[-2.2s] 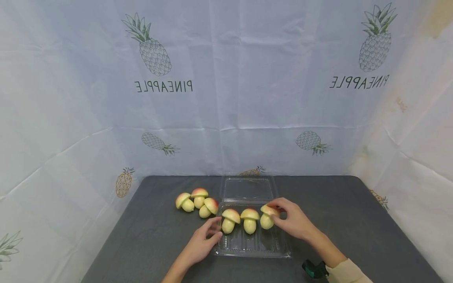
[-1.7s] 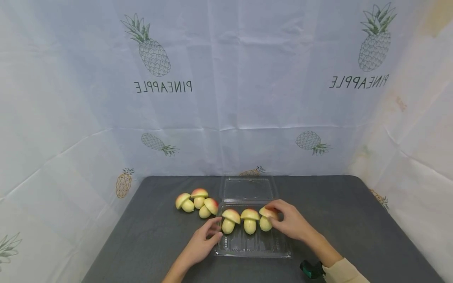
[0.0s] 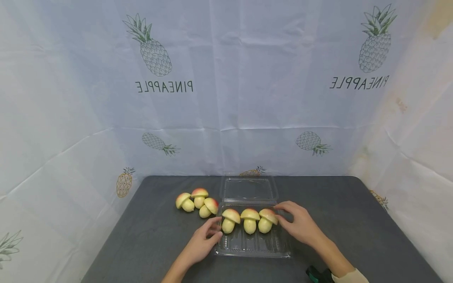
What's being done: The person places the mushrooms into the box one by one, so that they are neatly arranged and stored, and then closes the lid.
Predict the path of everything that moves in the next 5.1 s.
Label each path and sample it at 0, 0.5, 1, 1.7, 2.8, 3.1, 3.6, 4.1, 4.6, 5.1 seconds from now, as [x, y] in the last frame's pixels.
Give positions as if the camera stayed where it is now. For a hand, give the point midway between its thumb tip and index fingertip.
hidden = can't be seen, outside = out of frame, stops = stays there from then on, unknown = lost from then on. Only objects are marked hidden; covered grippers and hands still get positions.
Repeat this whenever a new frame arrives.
left hand: [222, 228] [222, 228] [222, 228] [222, 228] [215, 224] [211, 220] [209, 214] [206, 209] [208, 206] [211, 204]
right hand: [275, 216] [281, 220] [282, 224] stops

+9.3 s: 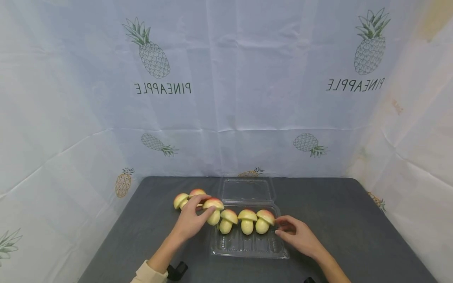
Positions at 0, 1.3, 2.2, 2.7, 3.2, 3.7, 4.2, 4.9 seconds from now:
yellow toy mushroom with red-tinted cap: [213, 211] [228, 217] [242, 224] [248, 230] [253, 233] [259, 237] stops
left hand: [213, 204] [228, 211] [242, 218] [249, 224] [256, 228] [261, 231] [264, 235] [265, 235]

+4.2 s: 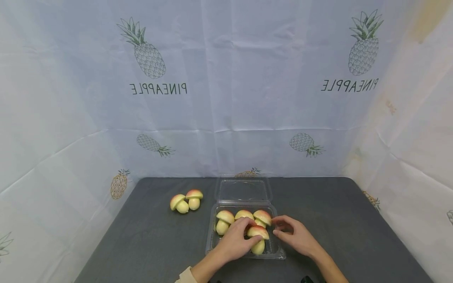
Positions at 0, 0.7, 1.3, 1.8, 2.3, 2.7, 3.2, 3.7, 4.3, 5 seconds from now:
left hand: [261, 235] [261, 235] [265, 240] [263, 238] [252, 233] [243, 229] [233, 223] [222, 216] [210, 208] [195, 200]

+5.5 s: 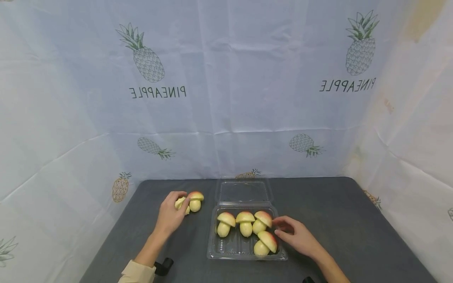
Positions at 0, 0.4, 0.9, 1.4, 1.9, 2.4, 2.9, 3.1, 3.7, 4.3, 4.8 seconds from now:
yellow toy mushroom with red-tinted cap: [181, 205] [181, 205] [181, 205] [181, 205] [181, 206] [180, 206] [178, 207] [178, 206] [180, 204] [185, 202] [192, 202]
left hand: [187, 200] [184, 198] [180, 196] [178, 197] [178, 200] [178, 200] [176, 201] [177, 200] [179, 198] [186, 196] [193, 197]

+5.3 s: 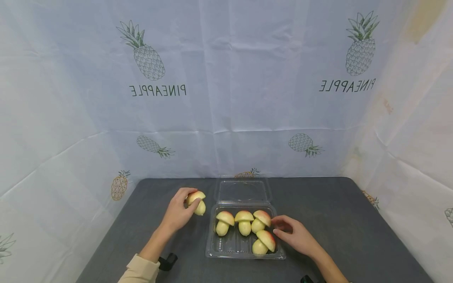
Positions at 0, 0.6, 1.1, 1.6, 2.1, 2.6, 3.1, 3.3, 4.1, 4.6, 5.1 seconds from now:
yellow toy mushroom with red-tinted cap: [197, 202] [203, 205] [208, 207] [213, 208] [219, 211] [225, 215] [229, 219] [231, 221] [239, 228] [243, 232] [246, 237]
left hand: [198, 197] [203, 200] [208, 202] [215, 204] [220, 208] [227, 212] [233, 215] [235, 217] [243, 223] [247, 228] [251, 234]

